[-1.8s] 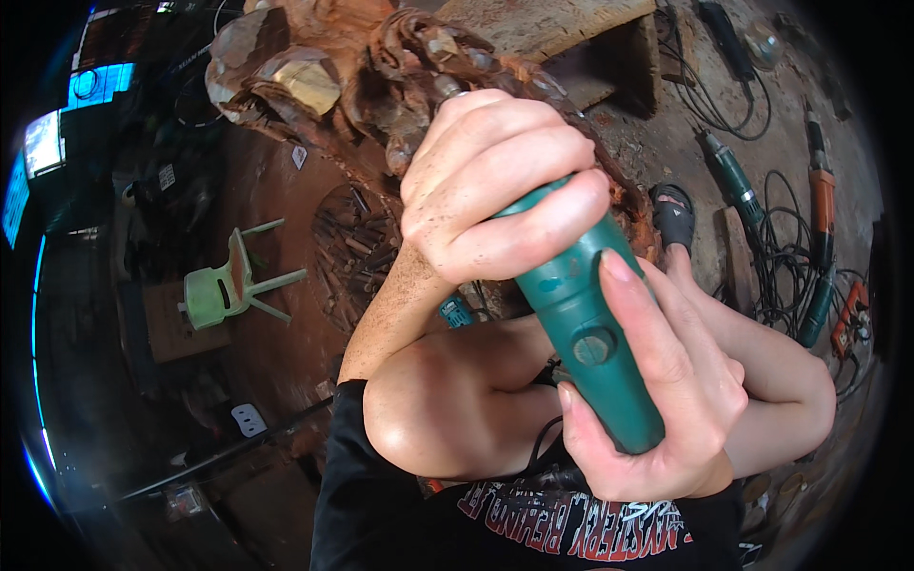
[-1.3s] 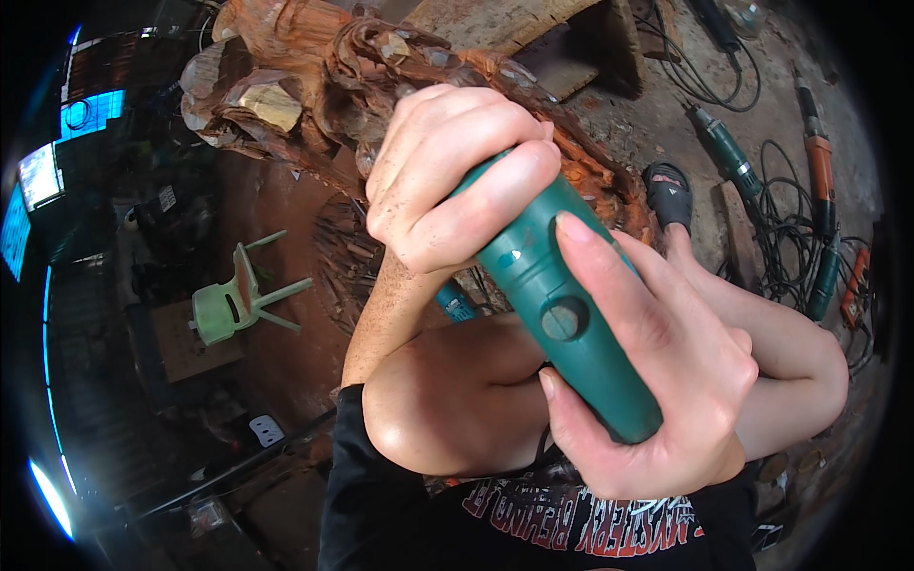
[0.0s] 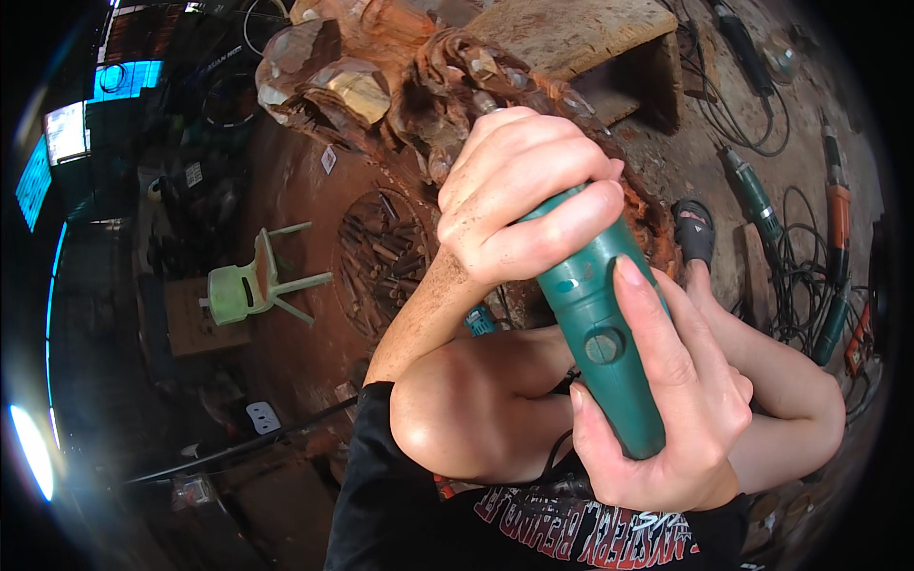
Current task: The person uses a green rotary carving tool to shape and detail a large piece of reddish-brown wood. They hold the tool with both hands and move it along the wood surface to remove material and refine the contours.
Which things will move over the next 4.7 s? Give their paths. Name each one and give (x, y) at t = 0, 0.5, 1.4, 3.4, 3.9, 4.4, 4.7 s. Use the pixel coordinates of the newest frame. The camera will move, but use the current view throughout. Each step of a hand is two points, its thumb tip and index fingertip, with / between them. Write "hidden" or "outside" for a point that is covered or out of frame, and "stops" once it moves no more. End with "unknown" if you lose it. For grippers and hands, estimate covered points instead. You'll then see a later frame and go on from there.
green rotary carving tool: (577, 263) (587, 269) (603, 261) (597, 253) (708, 235) (721, 203) (718, 203)
left hand: (618, 212)/(620, 189) (629, 187)/(630, 207) (633, 212)/(641, 204) (625, 201)/(629, 194) (723, 199)/(720, 191) (730, 143)/(721, 145) (718, 145)/(716, 144)
right hand: (601, 398)/(623, 264) (615, 411)/(637, 282) (617, 393)/(658, 268) (620, 390)/(647, 264) (733, 381)/(772, 269) (778, 355)/(780, 204) (775, 359)/(786, 194)

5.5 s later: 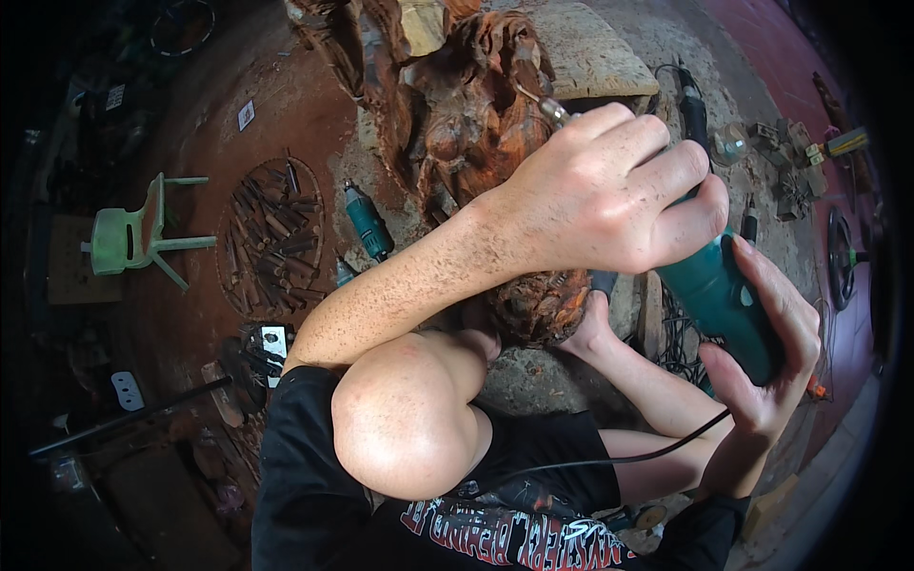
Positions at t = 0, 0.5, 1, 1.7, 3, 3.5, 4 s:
green rotary carving tool: (674, 243) (678, 235) (681, 244) (681, 244) (628, 275) (627, 265) (619, 258)
left hand: (670, 202)/(696, 187) (684, 180)/(694, 182) (672, 208)/(699, 190) (674, 205)/(699, 192) (645, 248)/(658, 229) (641, 248)/(669, 220) (643, 236)/(661, 208)
right hand: (711, 373)/(735, 244) (714, 370)/(736, 235) (716, 381)/(741, 245) (717, 372)/(741, 243) (608, 401)/(663, 377) (607, 391)/(659, 388) (600, 392)/(653, 390)

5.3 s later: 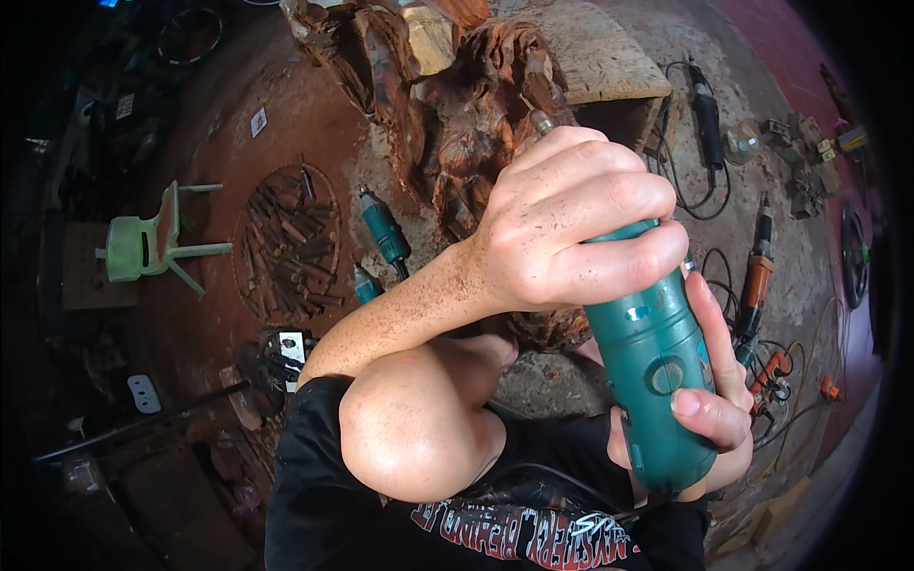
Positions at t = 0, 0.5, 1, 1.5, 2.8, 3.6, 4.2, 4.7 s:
green rotary carving tool: (628, 280) (627, 286) (630, 277) (624, 290) (631, 282) (603, 278) (600, 275) (595, 271)
left hand: (653, 245)/(676, 237) (643, 258)/(674, 237) (647, 258)/(671, 229) (648, 245)/(673, 241) (640, 266)/(671, 238) (627, 257)/(647, 234) (629, 257)/(647, 225) (633, 257)/(644, 220)
right hand: (615, 410)/(658, 396) (617, 414)/(676, 392) (619, 403)/(672, 391) (615, 396)/(654, 400) (624, 410)/(678, 376) (597, 395)/(640, 382) (587, 383)/(640, 380) (581, 358)/(617, 379)

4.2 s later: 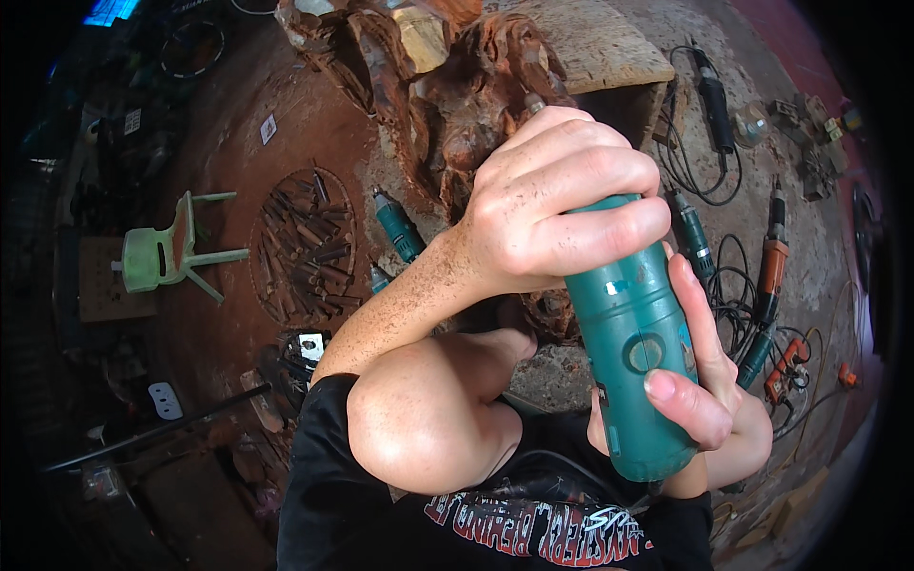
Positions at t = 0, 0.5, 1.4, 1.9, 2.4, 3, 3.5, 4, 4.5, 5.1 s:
green rotary carving tool: (611, 263) (606, 259) (610, 269) (609, 280) (603, 291) (650, 328) (656, 357) (712, 355) (719, 375) (708, 348)
reddish-brown carved wood sculpture: (471, 136) (471, 136) (471, 136) (471, 136) (471, 136) (471, 136) (471, 136) (496, 159) (526, 182) (619, 280)
left hand: (640, 244)/(655, 210) (644, 244)/(651, 206) (641, 245)/(658, 220) (631, 253)/(653, 232) (620, 264)/(646, 243) (666, 322)/(680, 313) (667, 350)/(684, 354) outside outside (810, 275)/(776, 257)
right hand: (603, 373)/(653, 368) (596, 347)/(629, 366) (612, 378)/(657, 373) (602, 381)/(643, 373) (589, 385)/(618, 387) (651, 461)/(678, 396) (629, 425)/(641, 348) (688, 399)/(697, 347) (689, 415)/(706, 364) (690, 379)/(705, 345)

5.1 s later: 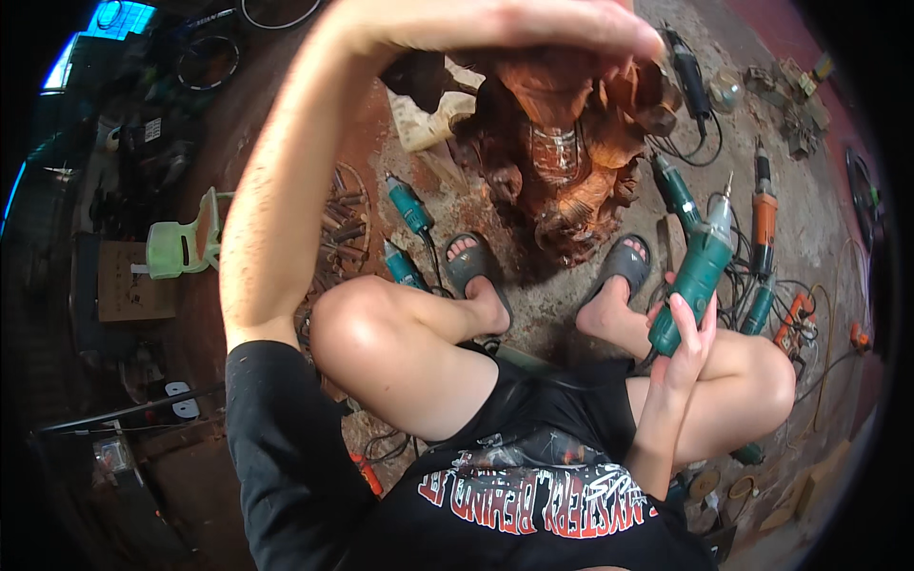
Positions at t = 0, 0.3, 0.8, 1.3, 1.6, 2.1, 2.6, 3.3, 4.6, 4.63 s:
green rotary carving tool: (700, 271) (713, 268) (723, 285) (734, 292) (744, 314) (710, 321) (640, 266) (610, 211) (588, 173) (587, 173)
reddish-brown carved wood sculpture: (560, 143) (568, 133) (581, 128) (568, 132) (551, 111) (557, 81) stops
left hand: (644, 65)/(627, 72) (649, 73)/(654, 67) (354, 6)/outside (526, 149)/(388, 31) (504, 96)/outside (548, 206)/(498, 181) (653, 230)/(673, 232) (613, 158)/(634, 182) (593, 137)/(615, 145) (594, 138)/(615, 145)
right hand: (685, 297)/(699, 273) (690, 288)/(704, 268) (703, 318)/(715, 280) (715, 330)/(726, 286) (723, 377)/(737, 307) (709, 435)/(728, 298) (685, 440)/(696, 294) (630, 375)/(676, 282) (640, 294)/(665, 236) (639, 292)/(665, 238)

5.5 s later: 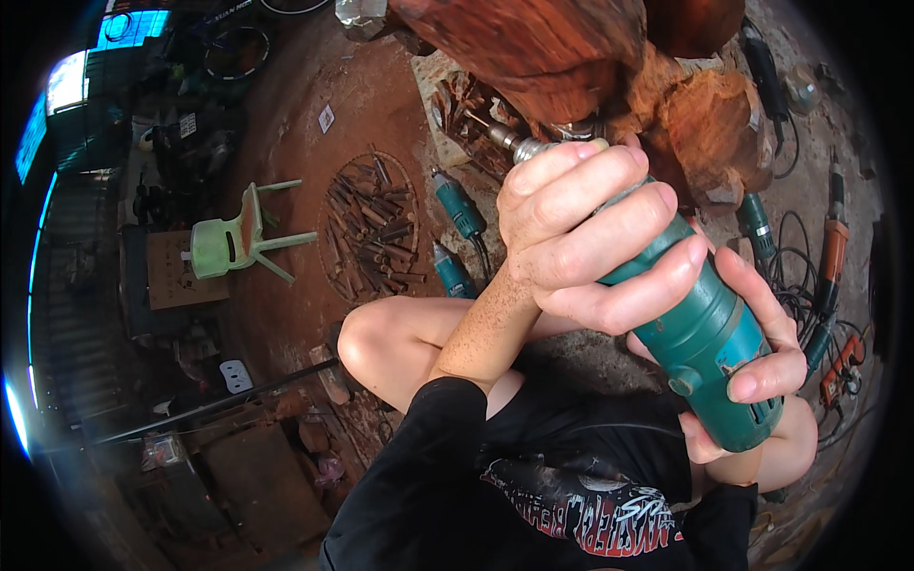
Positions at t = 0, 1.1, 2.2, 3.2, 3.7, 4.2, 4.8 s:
left hand: (675, 217)/(706, 263) (677, 224)/(706, 263) (692, 264)/(707, 258) (671, 242)/(696, 264) (679, 234)/(693, 251) (677, 230)/(697, 250) (698, 237)/(689, 253)
right hand: (673, 442)/(729, 395) (669, 447)/(722, 417) (665, 441)/(723, 400) (661, 445)/(706, 430) (658, 438)/(713, 410) unknown

